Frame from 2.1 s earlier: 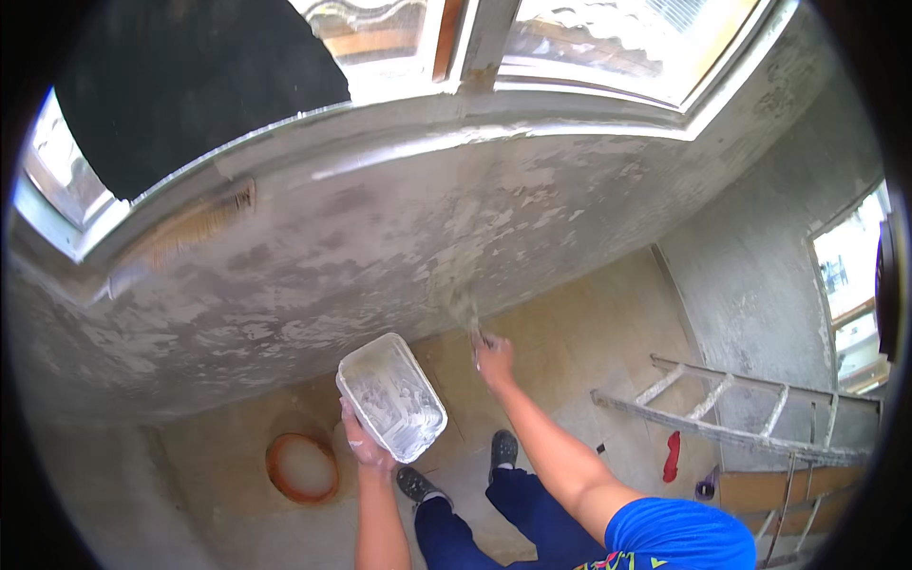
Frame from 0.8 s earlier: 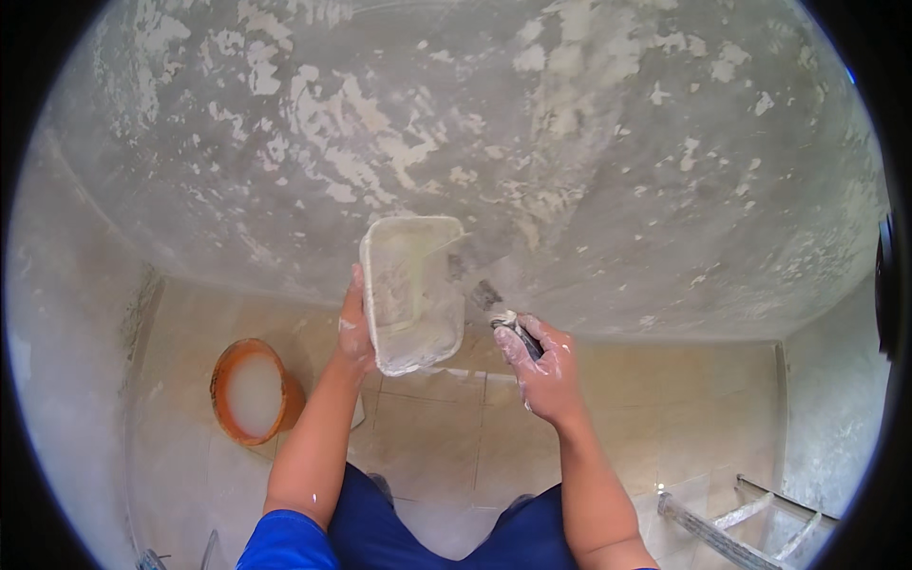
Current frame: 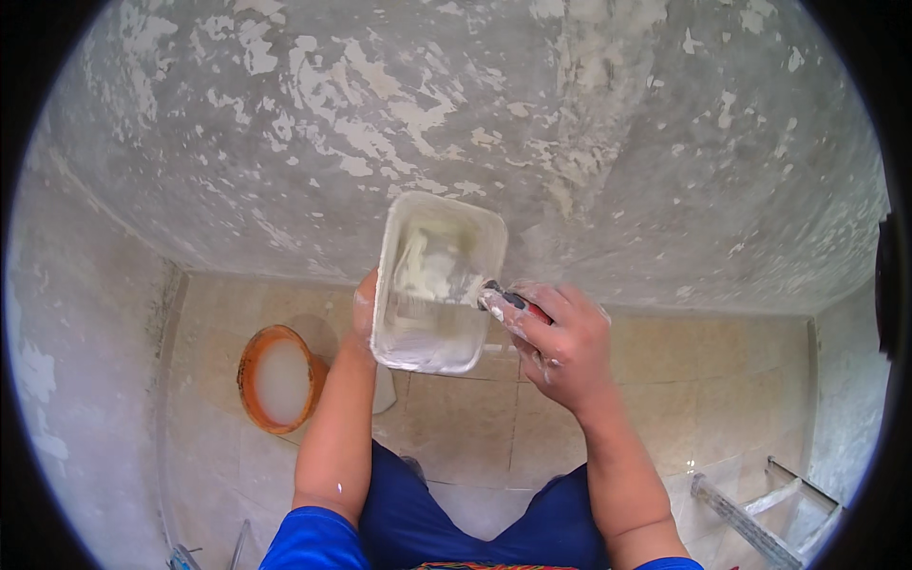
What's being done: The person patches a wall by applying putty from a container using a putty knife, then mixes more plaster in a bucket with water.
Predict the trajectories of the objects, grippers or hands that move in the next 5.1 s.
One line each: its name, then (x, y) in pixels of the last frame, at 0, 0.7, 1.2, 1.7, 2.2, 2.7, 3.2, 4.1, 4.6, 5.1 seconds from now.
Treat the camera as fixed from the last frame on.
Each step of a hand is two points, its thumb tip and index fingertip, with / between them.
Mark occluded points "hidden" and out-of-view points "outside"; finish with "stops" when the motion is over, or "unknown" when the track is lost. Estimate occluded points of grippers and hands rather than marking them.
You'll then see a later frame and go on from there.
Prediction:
white rectangular plastic tub: (437, 284) (443, 279) (447, 272) (437, 257) (392, 261) (385, 261) (387, 257) (474, 271) (447, 248) (440, 244)
putty knife with black and red handle: (484, 295) (491, 280) (493, 278) (481, 295) (458, 307) (428, 334) (419, 336) (466, 306) (546, 256) (613, 194)
left hand: (375, 257)/(416, 246) (395, 242)/(431, 248) (391, 235)/(433, 242) (379, 231)/(424, 230) (333, 255)/(374, 222) (326, 260)/(362, 232) (349, 265)/(381, 244) (404, 267)/(448, 243) (386, 232)/(430, 217) (369, 233)/(420, 209)
right hand: (520, 327)/(497, 299) (512, 320)/(501, 291) (511, 306)/(506, 287) (498, 319)/(495, 304) (480, 329)/(478, 321) (442, 355)/(447, 371) (430, 354)/(432, 373) (474, 325)/(472, 341) (536, 273)/(524, 278) (612, 201)/(625, 191)

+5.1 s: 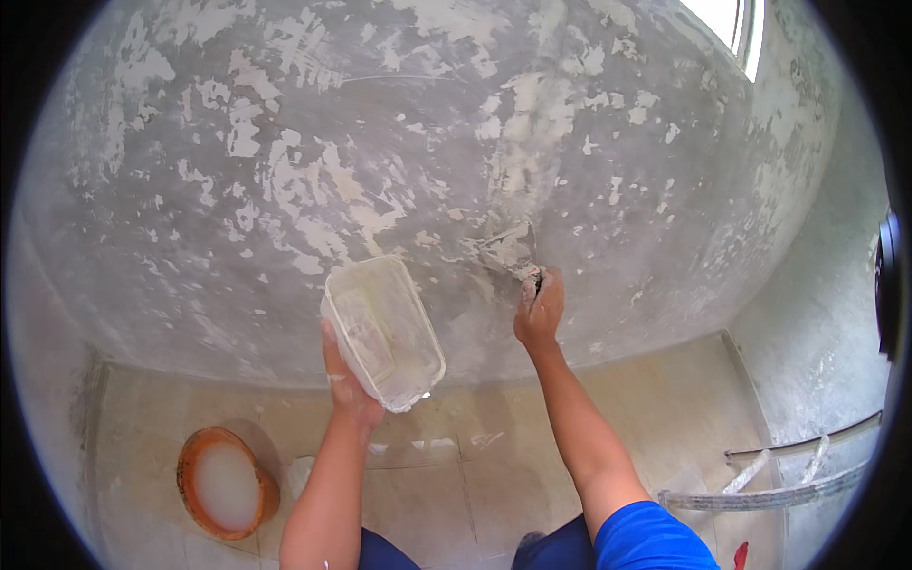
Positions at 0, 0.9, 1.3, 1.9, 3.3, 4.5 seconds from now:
putty knife with black and red handle: (524, 272) (508, 299) (511, 297) (520, 270) (503, 307) (483, 327)
left hand: (321, 323)/(360, 302) (308, 324)/(349, 304) (302, 325)/(343, 303) (318, 321)/(355, 305) stops
right hand: (525, 278)/(533, 268) (508, 309)/(516, 294) (512, 305)/(524, 295) (519, 274)/(511, 287) (498, 313)/(498, 328) (477, 330)/(476, 342)

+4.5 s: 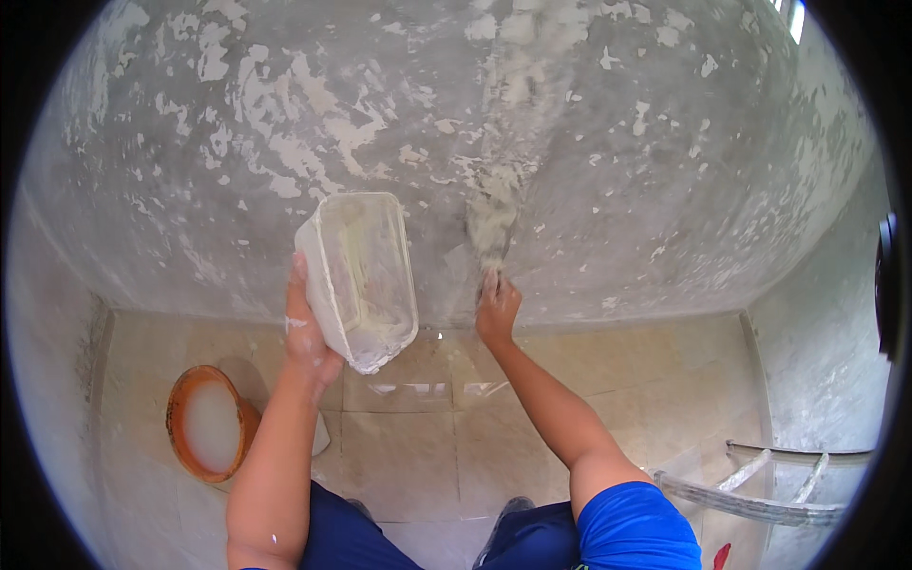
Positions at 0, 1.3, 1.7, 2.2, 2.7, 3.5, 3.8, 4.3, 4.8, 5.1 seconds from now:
white rectangular plastic tub: (361, 281) (359, 284) (267, 306) (199, 384) (239, 424) (203, 414) (253, 400) (274, 402) stops
putty knife with black and red handle: (492, 266) (443, 346) (373, 275) (306, 356) (280, 411) (364, 390) (364, 390) (366, 386) (353, 399) (341, 394)
left hand: (295, 254)/(340, 244) (288, 257)/(349, 242) (239, 304)/(276, 281) (152, 396)/(204, 350) (228, 391)/(270, 380) (310, 374)/(322, 378) (314, 382)/(321, 380) (291, 400)/(288, 388) (307, 429)/(309, 418) (309, 432)/(306, 420)
right hand: (486, 270)/(484, 284) (446, 358)/(448, 360) (392, 296)/(395, 278) (337, 365)/(326, 338) (296, 404)/(290, 369) (357, 388)/(364, 379) (386, 391)/(386, 389) (390, 377)/(395, 370) (394, 391)/(389, 382) (348, 419)/(339, 401)

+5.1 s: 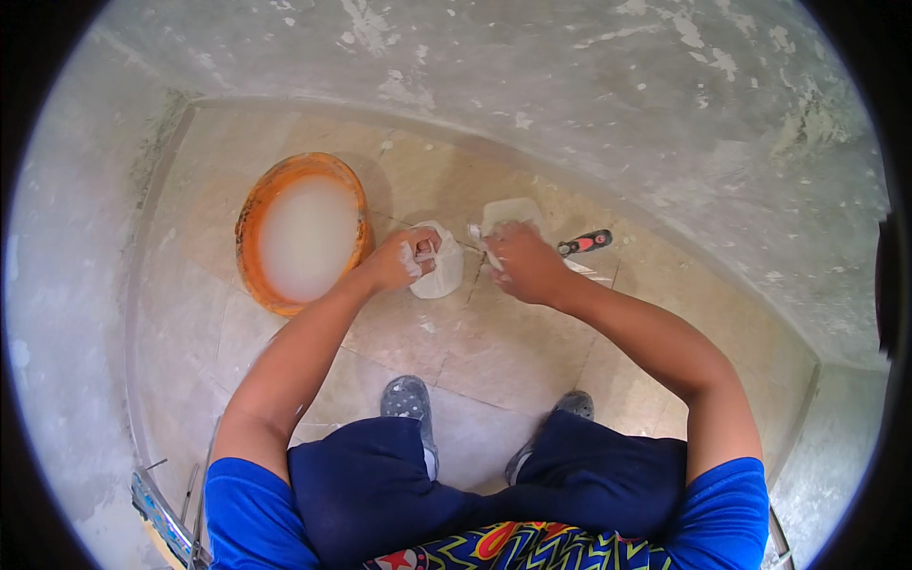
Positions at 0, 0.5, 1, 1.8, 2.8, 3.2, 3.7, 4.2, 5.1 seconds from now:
white rectangular plastic tub: (513, 222) (513, 222) (513, 222) (513, 222) (545, 235) (532, 232) (531, 219) stops
putty knife with black and red handle: (564, 248) (564, 248) (564, 248) (564, 248) (564, 248) (564, 248) (578, 231) (585, 240) (478, 257)
plastic bag of white plaster powder: (436, 262) (431, 262) (442, 261) (474, 254) stops
left hand: (430, 270)/(431, 254) (425, 269)/(427, 259) (426, 260)/(426, 254) (440, 238)/(434, 234) (440, 231)/(455, 208) (448, 250)/(457, 237) (450, 253)/(452, 238) (446, 267)/(445, 255) (446, 255)/(452, 223)
right hand: (494, 269)/(489, 243) (445, 274)/(450, 266) (483, 284)/(489, 275) (524, 263)/(519, 251) (563, 257)/(573, 228) (533, 279)/(540, 259) (561, 255)/(563, 234) (590, 256)/(589, 229) (540, 261)/(538, 244)

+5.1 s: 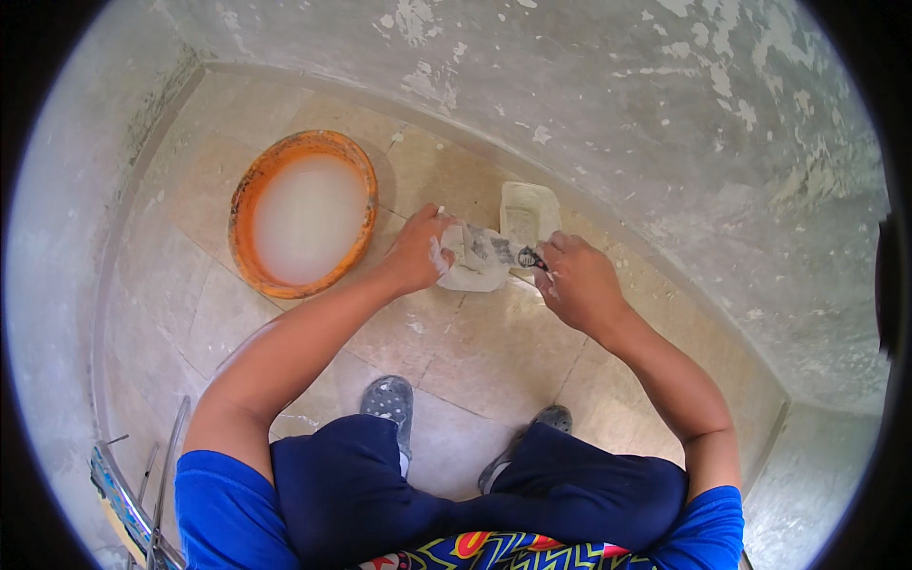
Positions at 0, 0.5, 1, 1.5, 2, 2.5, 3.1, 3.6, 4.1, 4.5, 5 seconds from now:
putty knife with black and red handle: (523, 256) (511, 278) (507, 262) (501, 266) (488, 279) (491, 279) (501, 296) (507, 301) (545, 290) (583, 254) (583, 256)
left hand: (445, 256)/(455, 225) (432, 254)/(450, 226) (437, 270)/(449, 228) (432, 255)/(455, 242) (439, 244)/(463, 227) (430, 250)/(454, 238) (432, 259)/(453, 253) (432, 249)/(452, 246) (447, 238)/(460, 237) (431, 241)/(443, 231) (429, 249)/(435, 233)
right hand: (544, 273)/(543, 256) (525, 300)/(533, 292) (512, 272)/(525, 275) (507, 282)/(521, 287) (489, 293)/(499, 292) (485, 298)/(491, 290) (503, 309)/(506, 301) (512, 311)/(516, 303) (549, 301)/(552, 289) (575, 276)/(578, 257) (570, 272)/(575, 261)

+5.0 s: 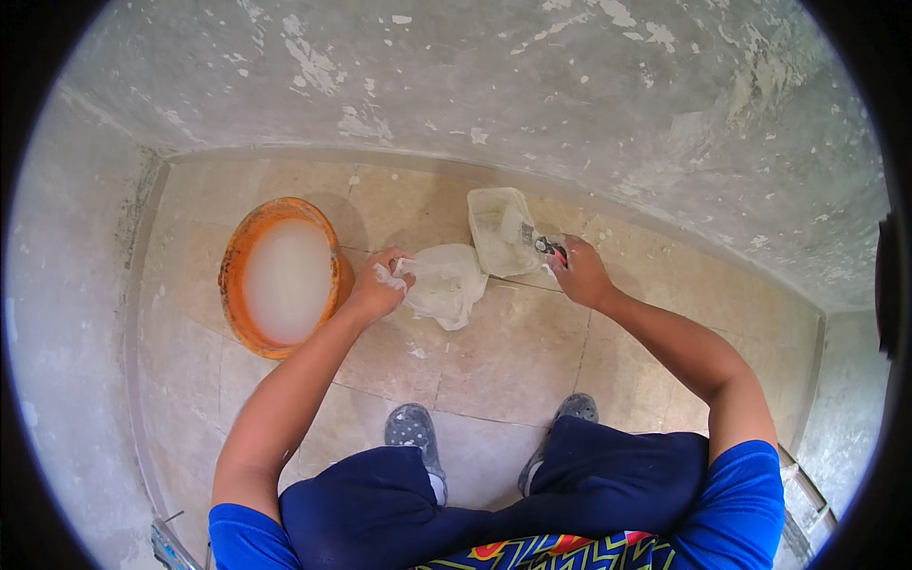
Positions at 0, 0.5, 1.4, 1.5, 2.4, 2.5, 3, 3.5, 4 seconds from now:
putty knife with black and red handle: (540, 244) (544, 238) (558, 245) (550, 243) (444, 285) (445, 286) (444, 290) (456, 282) (482, 291)
plastic bag of white plaster powder: (445, 284) (445, 283) (439, 282) (439, 280) (442, 276) (444, 276) (437, 279) (426, 278) (431, 284)
right hand: (550, 259)/(554, 247) (551, 251)/(556, 242) (570, 255)/(575, 244) (561, 254)/(564, 251) (448, 289)/(462, 291) (449, 288)/(464, 291) (453, 294)/(461, 304) (466, 284)/(465, 291) (494, 292)/(492, 299)

